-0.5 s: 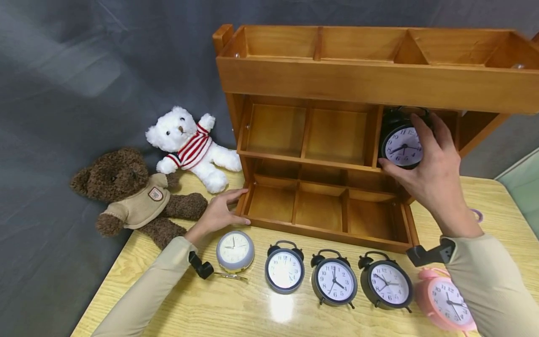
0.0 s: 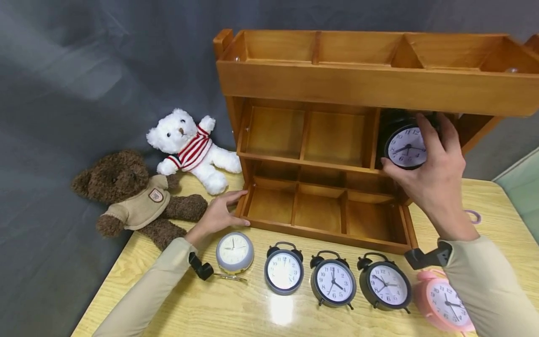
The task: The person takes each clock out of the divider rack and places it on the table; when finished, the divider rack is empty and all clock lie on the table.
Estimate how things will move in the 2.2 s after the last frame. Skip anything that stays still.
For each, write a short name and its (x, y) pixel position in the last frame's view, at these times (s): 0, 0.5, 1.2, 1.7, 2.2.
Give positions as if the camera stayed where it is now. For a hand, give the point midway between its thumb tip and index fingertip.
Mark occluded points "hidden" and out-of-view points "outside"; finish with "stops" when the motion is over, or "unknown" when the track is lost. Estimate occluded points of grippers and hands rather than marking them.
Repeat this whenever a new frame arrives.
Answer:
black twin-bell alarm clock: (405, 143) (424, 151) (470, 222) (476, 237) (448, 232)
right hand: (405, 139) (425, 144) (473, 218) (475, 233) (448, 230)

